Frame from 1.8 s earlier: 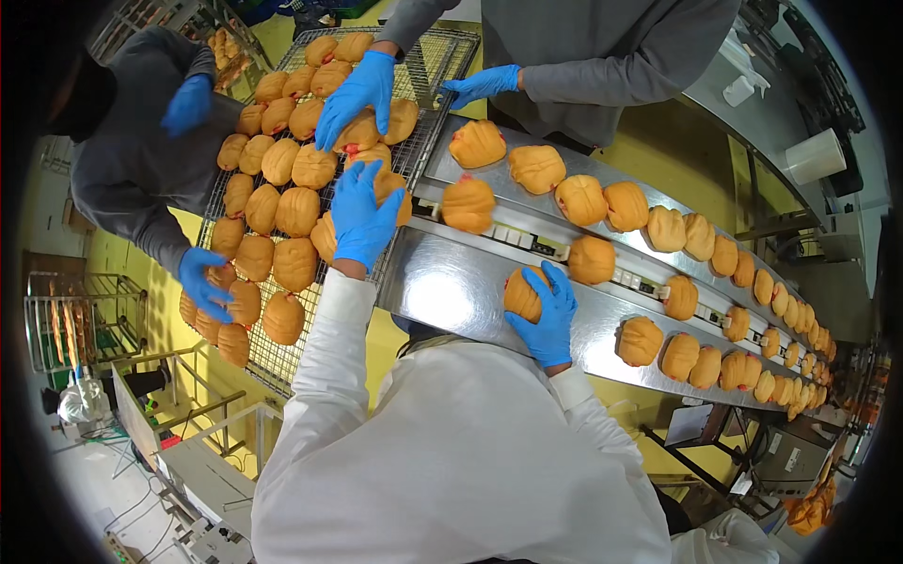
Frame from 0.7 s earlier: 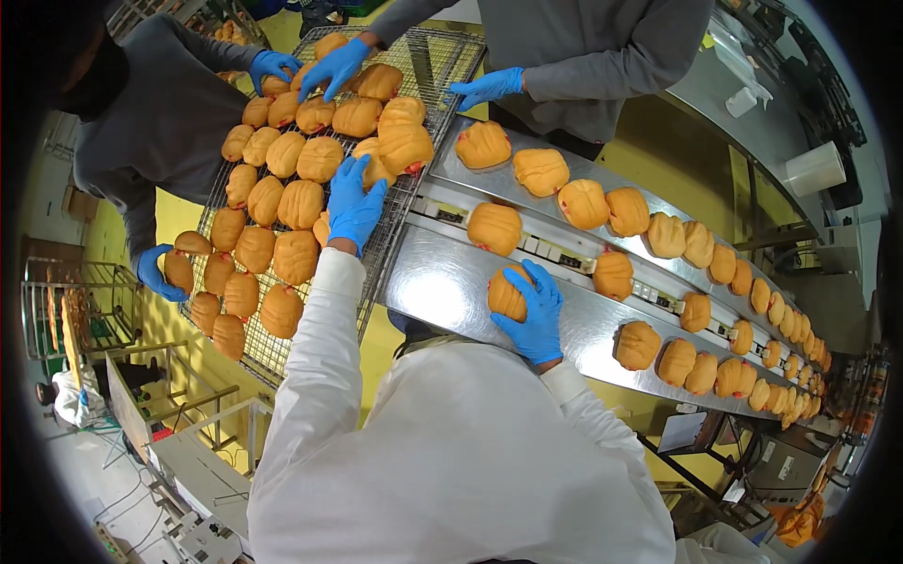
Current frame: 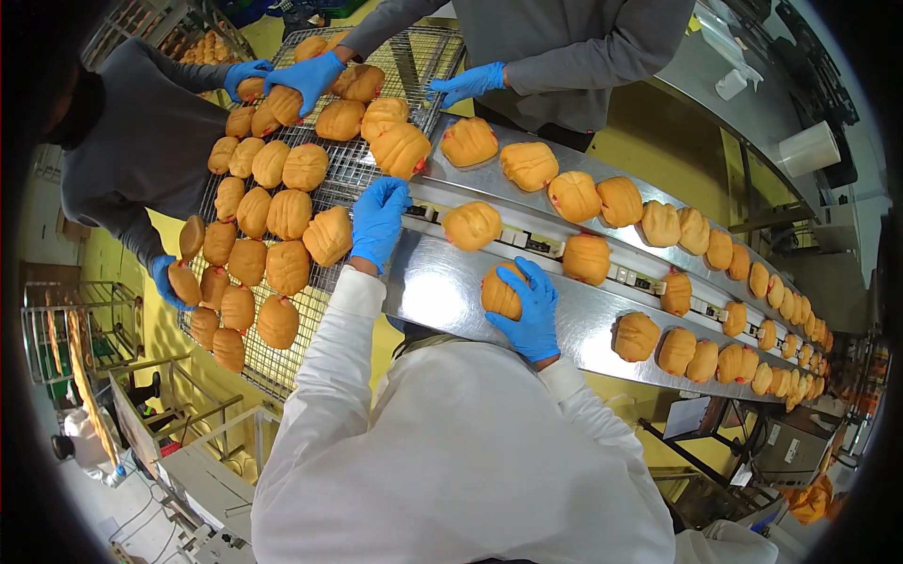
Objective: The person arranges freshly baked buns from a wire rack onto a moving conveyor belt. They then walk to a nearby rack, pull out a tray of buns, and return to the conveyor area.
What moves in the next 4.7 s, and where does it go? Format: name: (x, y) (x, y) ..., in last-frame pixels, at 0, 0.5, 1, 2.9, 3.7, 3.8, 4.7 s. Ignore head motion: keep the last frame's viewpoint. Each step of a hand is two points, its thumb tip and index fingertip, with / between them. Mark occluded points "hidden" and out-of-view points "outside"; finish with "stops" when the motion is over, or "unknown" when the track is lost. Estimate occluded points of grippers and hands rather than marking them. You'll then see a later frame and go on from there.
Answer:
golden ridged bun: (502, 290) (485, 284) (562, 294) hidden hidden hidden hidden
golden bun with red filling: (401, 149) (425, 149) (512, 231) hidden hidden hidden hidden
golden ridged bun: hidden hidden hidden (477, 262) (549, 225) (570, 252) (570, 252)
golden ridged bun: hidden hidden hidden (392, 167) (509, 220) (516, 223) (542, 268)
golden ridged bun: (327, 235) (327, 235) (327, 235) (327, 235) (327, 235) (327, 235) (349, 247)
left hand: (405, 191)/(405, 184) (432, 173)/(408, 128) (500, 243)/(506, 202) (399, 187)/(379, 153) (458, 235)/(438, 198) (458, 227)/(438, 193) (370, 262)/(352, 234)
right hand: (488, 315)/(502, 272) (478, 309)/(486, 261) (549, 306)/(587, 275) (471, 295)/(473, 253) (489, 282)/(494, 258) (487, 282)/(494, 257) (389, 281)/(381, 239)

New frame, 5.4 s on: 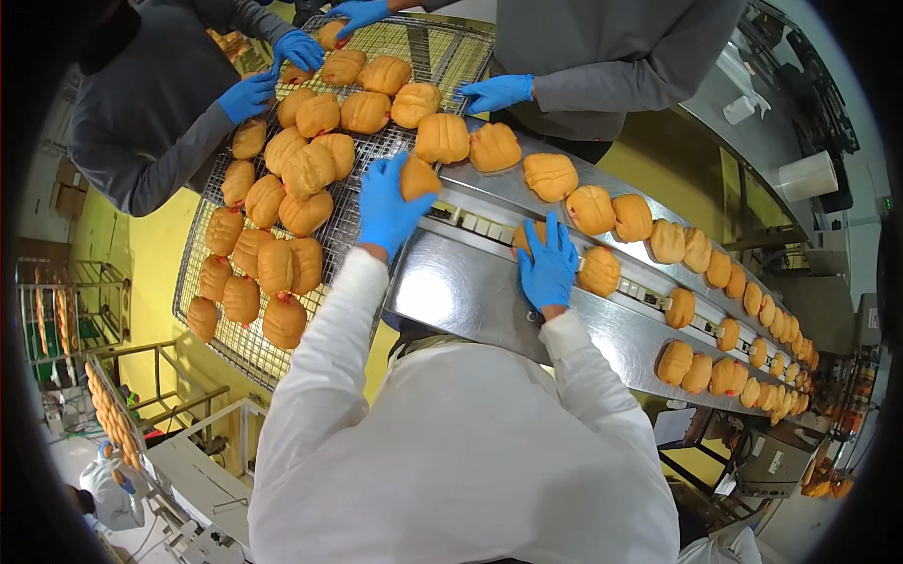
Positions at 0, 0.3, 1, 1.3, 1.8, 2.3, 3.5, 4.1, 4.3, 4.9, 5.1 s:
golden ridged bun: (532, 238) (555, 253) (586, 264) (586, 264) (586, 264) hidden hidden hidden hidden hidden hidden
golden ridged bun: (418, 179) (464, 211) (446, 201) (446, 201) (446, 201) (446, 201) hidden hidden hidden hidden hidden
golden ridged bun: (442, 138) (442, 138) (444, 137) (449, 190) (472, 232) (535, 244) (535, 244) hidden hidden hidden hidden
golden ridged bun: (333, 155) (333, 155) (329, 157) (321, 159) (416, 197) (459, 216) (608, 259) (608, 259) (608, 259) hidden hidden
golden bun with red filling: hidden hidden (358, 153) (358, 153) (358, 153) (358, 153) (456, 206) (479, 202) stops
golden ridged bun: (303, 264) (303, 264) (303, 264) (303, 264) (303, 264) (303, 264) (318, 250) (440, 246) (483, 223) (555, 250) (555, 250)
golden bun with red filling: hidden hidden hidden hidden hidden hidden (385, 190) (390, 189) (395, 201) (445, 236) (465, 216)
left hand: (434, 198)/(410, 152) (481, 230)/(468, 194) (341, 184)/(316, 141) (358, 180)/(316, 137) (447, 222)/(407, 169) (467, 244)/(480, 217) (344, 272)/(316, 232) (402, 218)/(394, 169) (409, 227)/(394, 179) (292, 327)/(264, 287) (301, 325)/(261, 289)
right hand: (520, 255)/(534, 222) (538, 280)/(555, 250) (420, 157)/(439, 112) (438, 212)/(452, 163) (468, 261)/(469, 224) (504, 279)/(511, 250) (497, 249)/(498, 214) (436, 264)/(441, 223) (474, 224)/(489, 185) (434, 261)/(439, 218) (457, 225)/(461, 192)

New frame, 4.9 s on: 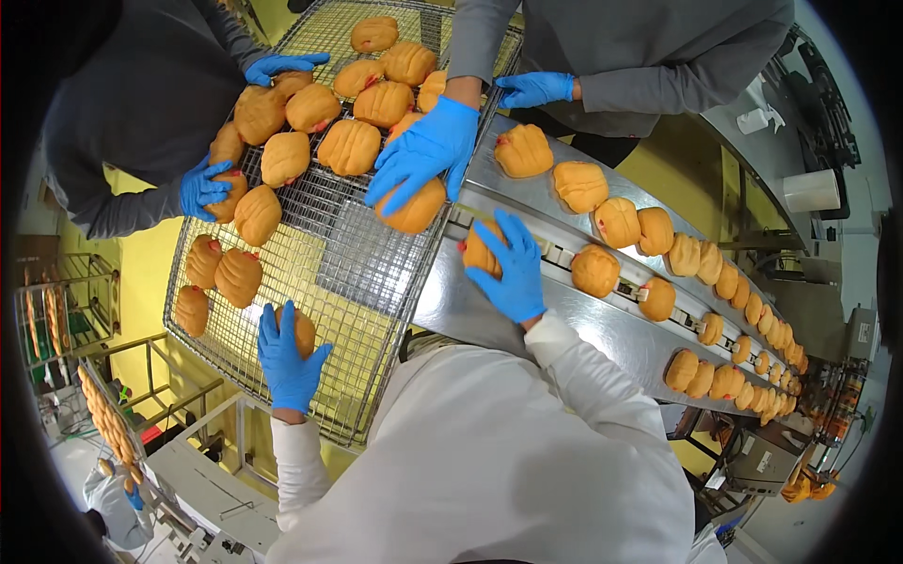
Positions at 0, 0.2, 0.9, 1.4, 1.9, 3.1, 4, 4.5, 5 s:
golden bun with red filling: (484, 248) (502, 225) (578, 263) (578, 263) (578, 263) hidden hidden hidden hidden
golden bun with red filling: (293, 333) (301, 334) (498, 242) (515, 232) (515, 232) (515, 232) hidden hidden hidden
golden ridged bun: (412, 202) (412, 202) (429, 211) (485, 277) (516, 230) (616, 278) (616, 278) hidden hidden
golden ridged bun: hidden hidden (431, 135) (431, 135) (409, 133) (529, 264) (691, 308) stops
golden ridged bun: hidden hidden (325, 247) (325, 247) hidden (362, 271) (556, 245) (683, 307) (683, 307)
golden bun with red filling: hidden hidden hidden hidden (481, 194) (481, 194) (510, 235) (519, 246) (612, 266)
golden ridged bun: hidden hidden hidden hidden hidden (382, 198) (382, 198) (393, 199) (477, 300)
left hand: (318, 342)/(287, 301) (329, 341)/(284, 304) (445, 243)/(437, 188) (428, 195)/(408, 146) (419, 152)/(397, 106) (377, 282)/(348, 235) (484, 255)/(481, 193) (421, 224)/(409, 182) (414, 245)/(395, 206)
right hand: (472, 273)/(479, 229) (494, 235)/(499, 200) (491, 268)/(502, 230) (470, 302)/(477, 259) (488, 243)/(516, 203) (517, 288)/(519, 248) (531, 263)/(540, 223) (500, 276)/(511, 240) (464, 322)/(468, 274)

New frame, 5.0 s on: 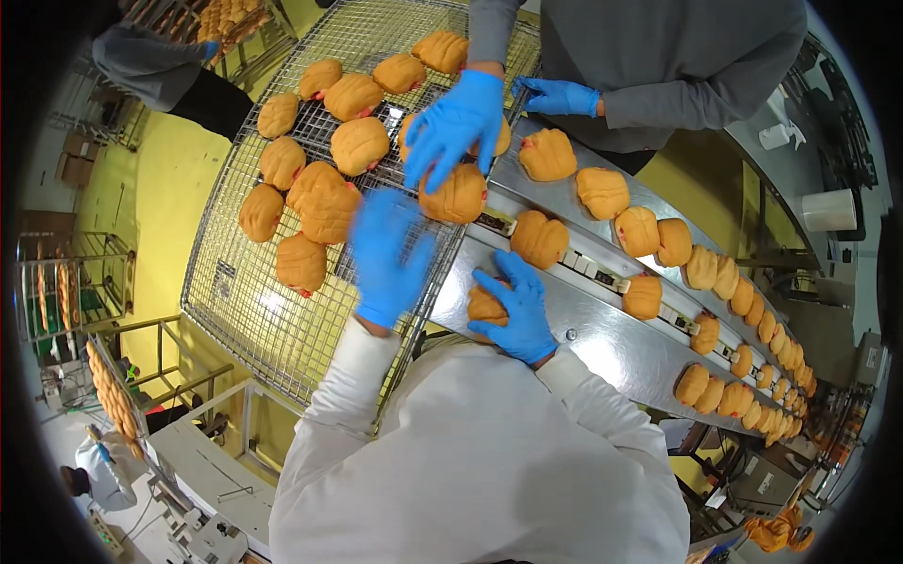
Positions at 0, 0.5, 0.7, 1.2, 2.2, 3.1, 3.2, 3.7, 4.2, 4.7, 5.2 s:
golden ridged bun: (490, 303) (529, 281) (562, 248) (609, 275) (609, 275) hidden hidden hidden hidden hidden hidden
golden bun with red filling: (330, 210) (351, 213) (467, 266) (511, 273) (681, 318) (681, 318) (681, 318) hidden hidden hidden hidden
golden bun with red filling: (453, 193) (453, 193) (453, 193) (453, 193) (532, 232) (626, 281) (626, 281) (626, 281) (626, 281) (626, 281) hidden
golden bun with red filling: hidden (427, 140) (427, 140) (427, 140) (431, 145) (569, 253) (583, 265) (637, 288) (628, 284) (665, 307) (665, 307)
golden ridged bun: (360, 145) (360, 145) (360, 145) (360, 145) (360, 145) (406, 197) (453, 240) (522, 300) (542, 234) (567, 254) (626, 285)
golden ridged bun: hidden hidden hidden hidden hidden hidden hidden (451, 182) (451, 182) (464, 178) (516, 246)
left hand: (429, 244)/(413, 205) (376, 226)/(324, 185) (465, 296)/(456, 234) (487, 272)/(506, 222) (433, 178)/(418, 130) (409, 214)/(397, 170) (441, 264)/(451, 217) (511, 326)/(531, 282) (529, 266)/(560, 255) (464, 193)/(461, 152) (413, 193)/(389, 154)
right hand: (475, 324)/(482, 276) (507, 307)/(517, 264) (539, 261)/(561, 232) (507, 306)/(519, 264) (518, 247)/(522, 213) (564, 273)/(548, 248) (579, 278)/(567, 249) (620, 297)/(644, 276) (638, 298)/(636, 282) (543, 264)/(545, 241) (493, 256)/(509, 217)

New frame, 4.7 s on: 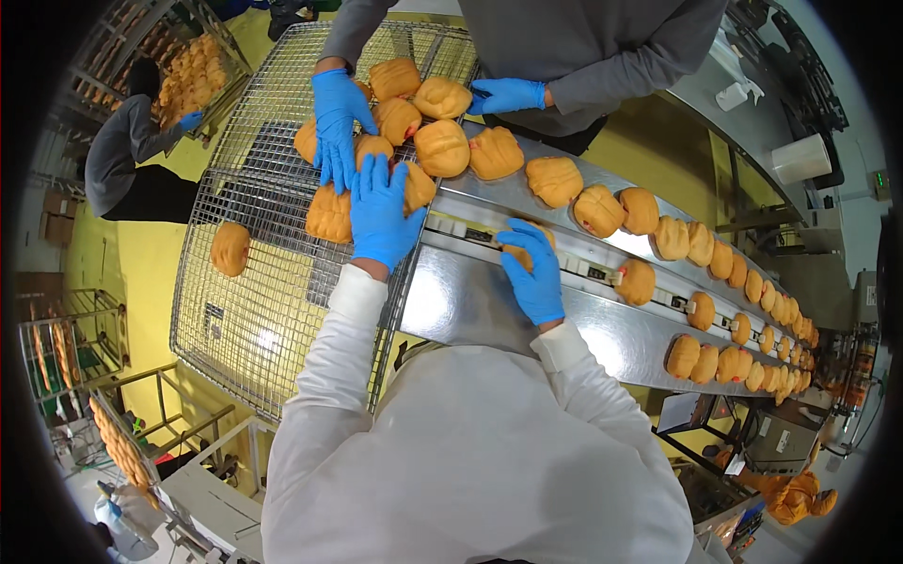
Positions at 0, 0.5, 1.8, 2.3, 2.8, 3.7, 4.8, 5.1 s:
golden ridged bun: (526, 247) (593, 268) (593, 268) hidden hidden hidden hidden hidden
golden ridged bun: (409, 188) (473, 247) (635, 280) (635, 280) (635, 280) hidden hidden hidden
golden bun with red filling: (332, 214) (343, 202) (557, 257) (557, 257) (557, 257) (557, 257) hidden hidden
golden bun with red filling: hidden (369, 162) (416, 207) (415, 216) (492, 280) (667, 289) stops
golden bun with red filling: (598, 210) (598, 210) (591, 210) (563, 240) (552, 252) (645, 285) (645, 285) hidden
golden ridged bun: (555, 180) (555, 180) (555, 180) (555, 180) (555, 180) (541, 177) (574, 250) (574, 250)
golden bun with red filling: hidden hidden (384, 168) (384, 168) (384, 168) (386, 190) (484, 253) (510, 235)
golden bun with red filling: hidden hidden (328, 155) (328, 155) (328, 155) (328, 155) (344, 167) (456, 267)
left hand: (416, 203)/(407, 164) (369, 211)/(340, 176) (435, 227)/(417, 176) (426, 233)/(408, 190) (484, 310)/(497, 256) (400, 211)/(369, 163) (362, 182)/(334, 147) (445, 260)/(423, 206)
right hand: (504, 260)/(502, 237) (455, 261)/(465, 220) (575, 224)/(597, 189) (556, 240)/(570, 226) (558, 278)/(568, 253) (532, 198)/(556, 159) (478, 279)/(476, 235) (474, 291)/(482, 243)

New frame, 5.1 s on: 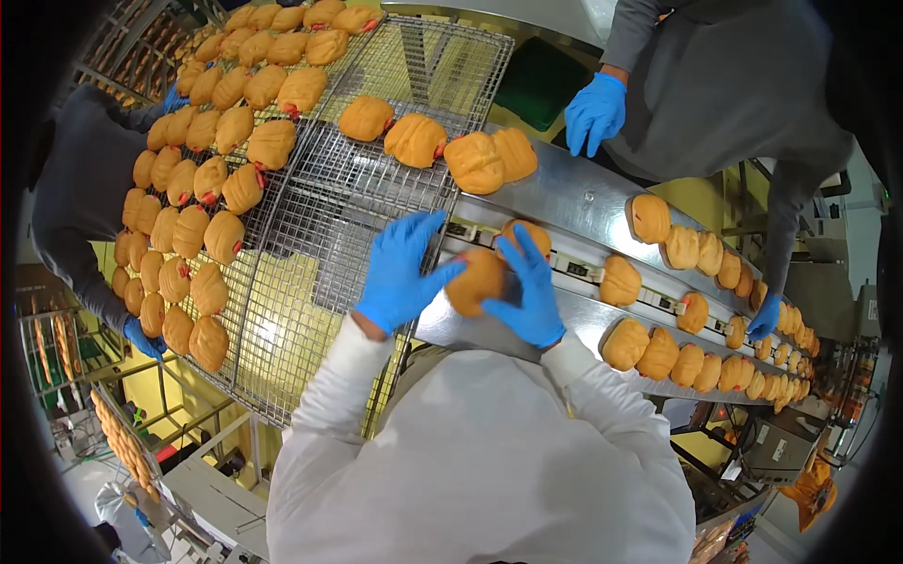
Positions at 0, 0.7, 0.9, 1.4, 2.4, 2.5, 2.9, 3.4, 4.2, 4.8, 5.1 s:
golden bun with red filling: (525, 243) (525, 243) (609, 281) (596, 340) (504, 239) (511, 246) (567, 260) (567, 260) (567, 260) hidden hidden
golden bun with red filling: (476, 281) (521, 246) (678, 305) (678, 305) (678, 305) (678, 305) hidden hidden hidden hidden hidden
golden ridged bun: (476, 162) (482, 197) (494, 279) (509, 240) (596, 271) (596, 271) (596, 271) (596, 271) hidden hidden hidden
golden bun with red filling: (415, 140) (415, 140) (415, 140) (415, 140) (392, 232) (392, 239) (506, 297) (485, 225) (437, 228) (437, 228) hidden
golden bun with red filling: (365, 117) (365, 117) (365, 117) (365, 117) (365, 117) (365, 117) (365, 117) (361, 155) (395, 203) (378, 212) (378, 212)
golden bun with red filling: hidden hidden hidden hidden (226, 237) (226, 237) (226, 237) (226, 237) (220, 237) (203, 249) (193, 230)
golden bun with red filling: hidden hidden hidden hidden (245, 188) (245, 188) (245, 188) (245, 188) (245, 188) (237, 215) (239, 232)
left hand: (459, 268)/(439, 212) (482, 225)/(483, 166) (480, 314)/(489, 253) (493, 260)/(508, 219) (406, 258)/(391, 203) (415, 266)/(394, 206) (471, 262)/(470, 222) (372, 176)/(355, 134) (255, 254)/(239, 222) (232, 264)/(203, 227) (216, 240)/(201, 216)
right hand: (487, 298)/(496, 250) (522, 262)/(518, 228) (587, 279)/(600, 250) (573, 346)/(608, 318) (504, 254)/(512, 223) (516, 262)/(516, 235) (493, 318)/(499, 274) (497, 264)/(510, 229) (393, 216)/(401, 173) (255, 238)/(233, 206) (261, 265)/(237, 231)

